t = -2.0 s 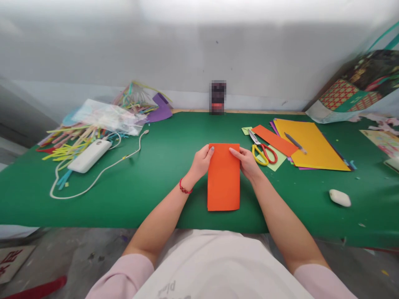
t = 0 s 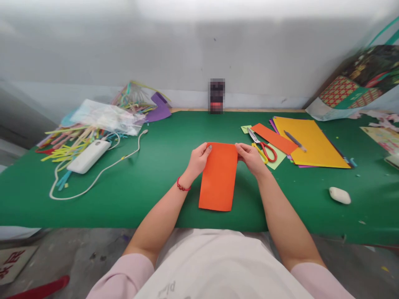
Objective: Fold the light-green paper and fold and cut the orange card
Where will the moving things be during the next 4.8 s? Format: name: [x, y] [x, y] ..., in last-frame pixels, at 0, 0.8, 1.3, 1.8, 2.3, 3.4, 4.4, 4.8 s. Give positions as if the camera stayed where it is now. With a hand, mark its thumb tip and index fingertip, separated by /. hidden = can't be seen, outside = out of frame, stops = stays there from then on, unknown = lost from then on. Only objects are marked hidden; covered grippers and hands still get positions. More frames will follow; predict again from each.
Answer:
right hand: [234, 145]/[230, 153] [229, 146]/[231, 157] stops

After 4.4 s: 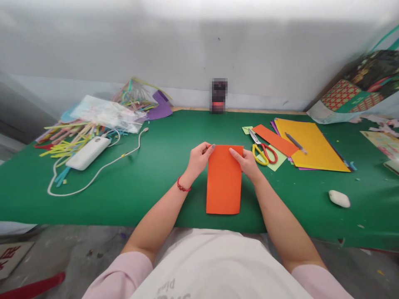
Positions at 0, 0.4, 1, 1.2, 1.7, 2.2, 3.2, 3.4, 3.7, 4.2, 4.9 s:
large orange card: [224, 179] [224, 179] [224, 179] [224, 179] [224, 182] [223, 183] [220, 174] [223, 177] [218, 170] [215, 168] [216, 168]
left hand: [217, 145]/[211, 154] [217, 145]/[213, 154] [217, 145]/[212, 154] [217, 145]/[212, 154] [219, 146]/[212, 156] [218, 145]/[212, 155] [208, 140]/[205, 150] [209, 140]/[205, 151] [202, 137]/[200, 149] [198, 135]/[196, 147] [197, 134]/[196, 147]
right hand: [229, 150]/[226, 155] [230, 149]/[226, 155] [230, 149]/[226, 155] [229, 149]/[226, 155] [232, 148]/[229, 155] [238, 144]/[224, 151] [228, 151]/[228, 162] [227, 151]/[223, 158] [227, 153]/[224, 164] [221, 152]/[217, 160] [222, 153]/[217, 159]

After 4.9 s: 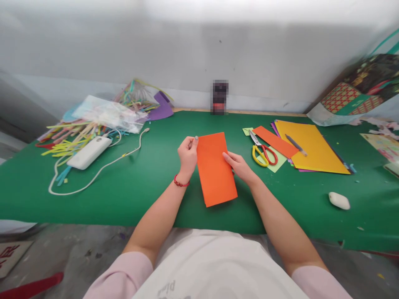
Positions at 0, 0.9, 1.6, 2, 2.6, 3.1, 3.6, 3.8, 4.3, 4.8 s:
large orange card: [216, 169] [207, 158] [214, 165] [214, 165] [209, 161] [210, 161] [211, 161] [212, 168] [213, 170] [212, 172]
left hand: [198, 135]/[196, 147] [184, 131]/[185, 144] [194, 134]/[193, 146] [194, 134]/[193, 146] [185, 135]/[187, 145] [189, 134]/[189, 145] [190, 132]/[190, 144] [199, 135]/[196, 146] [202, 137]/[200, 147] [205, 138]/[201, 149]
right hand: [222, 154]/[217, 160] [217, 156]/[209, 161] [219, 156]/[213, 160] [217, 157]/[211, 158] [216, 157]/[212, 163] [216, 156]/[211, 162] [218, 157]/[215, 165] [217, 158]/[220, 169] [218, 157]/[218, 168] [220, 156]/[221, 171]

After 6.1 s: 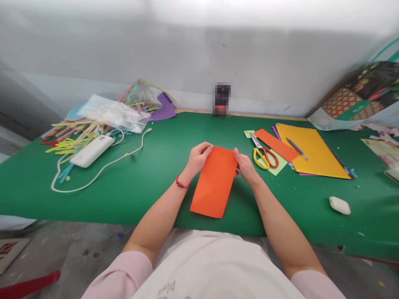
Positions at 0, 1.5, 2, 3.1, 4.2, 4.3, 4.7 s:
large orange card: [215, 181] [212, 162] [214, 166] [203, 157] [218, 174] [220, 175] [222, 178]
left hand: [214, 146]/[212, 153] [190, 135]/[193, 145] [194, 137]/[195, 147] [183, 135]/[186, 142] [208, 142]/[208, 151] [209, 143]/[209, 151] [211, 146]/[211, 153]
right hand: [233, 149]/[231, 167] [220, 155]/[212, 161] [221, 155]/[218, 163] [214, 161]/[217, 169] [224, 153]/[220, 156] [224, 154]/[222, 154] [226, 155]/[224, 154]

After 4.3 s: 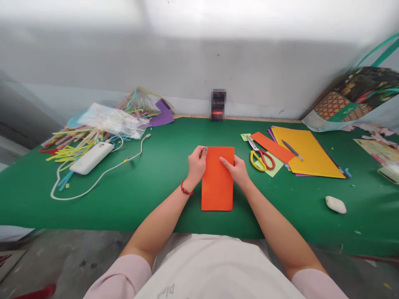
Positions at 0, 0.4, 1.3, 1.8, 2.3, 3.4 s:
large orange card: [218, 179] [220, 181] [220, 180] [219, 184] [216, 185] [230, 149]
right hand: [221, 158]/[219, 158] [223, 159]/[221, 158] [222, 158]/[221, 159] [228, 154]/[227, 163] [225, 156]/[222, 165] [251, 142]/[246, 150]

